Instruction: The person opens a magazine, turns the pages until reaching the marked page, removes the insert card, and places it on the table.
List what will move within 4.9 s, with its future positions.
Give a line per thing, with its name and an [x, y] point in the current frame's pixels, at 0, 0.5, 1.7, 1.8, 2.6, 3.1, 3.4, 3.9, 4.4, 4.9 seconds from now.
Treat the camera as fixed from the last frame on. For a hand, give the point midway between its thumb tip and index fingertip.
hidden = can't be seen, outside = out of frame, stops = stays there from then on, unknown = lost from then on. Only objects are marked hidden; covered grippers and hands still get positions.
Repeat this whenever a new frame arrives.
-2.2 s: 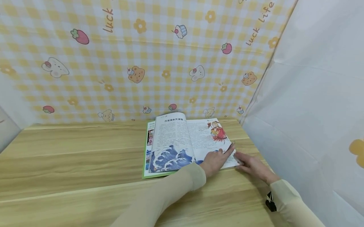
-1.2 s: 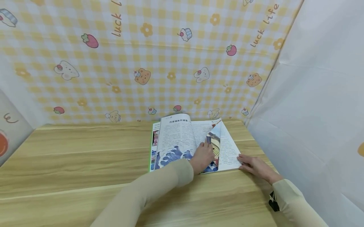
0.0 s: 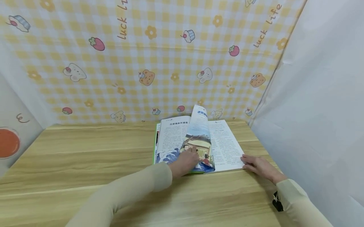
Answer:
left hand: [191, 157] [176, 163] [175, 171] [175, 171] [184, 171] [189, 166] [191, 166] [195, 164] [198, 162] [208, 162]
right hand: [241, 164] [241, 163] [242, 163] [242, 163] [242, 161] [243, 161] [243, 162] [247, 163] [248, 158] [249, 158]

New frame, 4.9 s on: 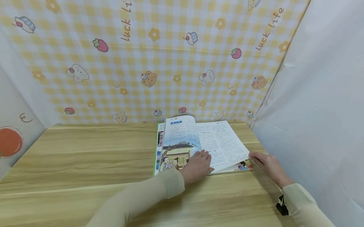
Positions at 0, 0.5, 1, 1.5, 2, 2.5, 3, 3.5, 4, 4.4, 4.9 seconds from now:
left hand: [210, 164] [233, 166] [238, 164] [242, 161] [236, 158] [234, 162] [226, 162] [218, 160] [209, 160] [202, 161] [190, 163]
right hand: [251, 159] [251, 159] [250, 161] [245, 165] stops

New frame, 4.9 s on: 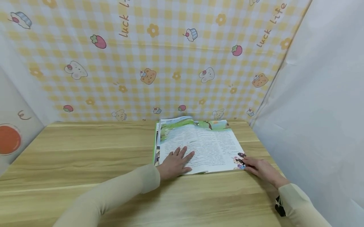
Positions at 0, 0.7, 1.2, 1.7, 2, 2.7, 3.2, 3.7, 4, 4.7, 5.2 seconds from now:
left hand: [190, 162] [186, 162] [186, 162] [187, 162] [192, 160] [200, 157] [208, 159] [231, 166] [235, 166] [238, 160] [238, 156]
right hand: [243, 165] [243, 165] [243, 165] [244, 163] [245, 163] [245, 163] [246, 163] [248, 160] [248, 159] [249, 157] [242, 163]

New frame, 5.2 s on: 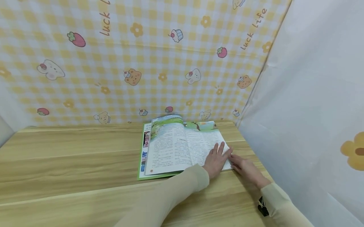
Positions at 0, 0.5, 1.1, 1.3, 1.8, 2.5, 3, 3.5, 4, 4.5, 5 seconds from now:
left hand: [225, 156] [222, 160] [215, 159] [211, 159] [203, 157] [192, 156] [185, 157] [179, 159] [179, 161] [186, 159] [194, 158]

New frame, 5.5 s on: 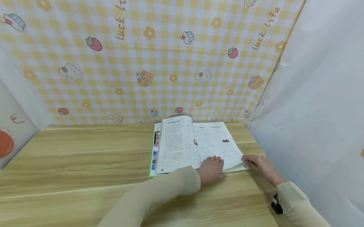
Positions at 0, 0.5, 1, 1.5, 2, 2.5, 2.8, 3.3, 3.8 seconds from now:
left hand: [223, 170] [232, 167] [232, 163] [236, 160] [226, 158] [218, 162] [211, 158] [208, 161] [205, 161]

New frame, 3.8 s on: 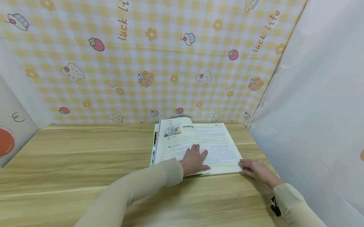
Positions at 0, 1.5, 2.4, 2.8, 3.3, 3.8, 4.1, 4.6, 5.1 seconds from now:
left hand: [206, 161] [193, 162] [201, 157] [214, 163] [231, 167] [231, 159] [231, 157] [232, 157] [225, 164]
right hand: [239, 169] [241, 168] [243, 162] [243, 160] [244, 161] [246, 159] [244, 162] [237, 169] [237, 168]

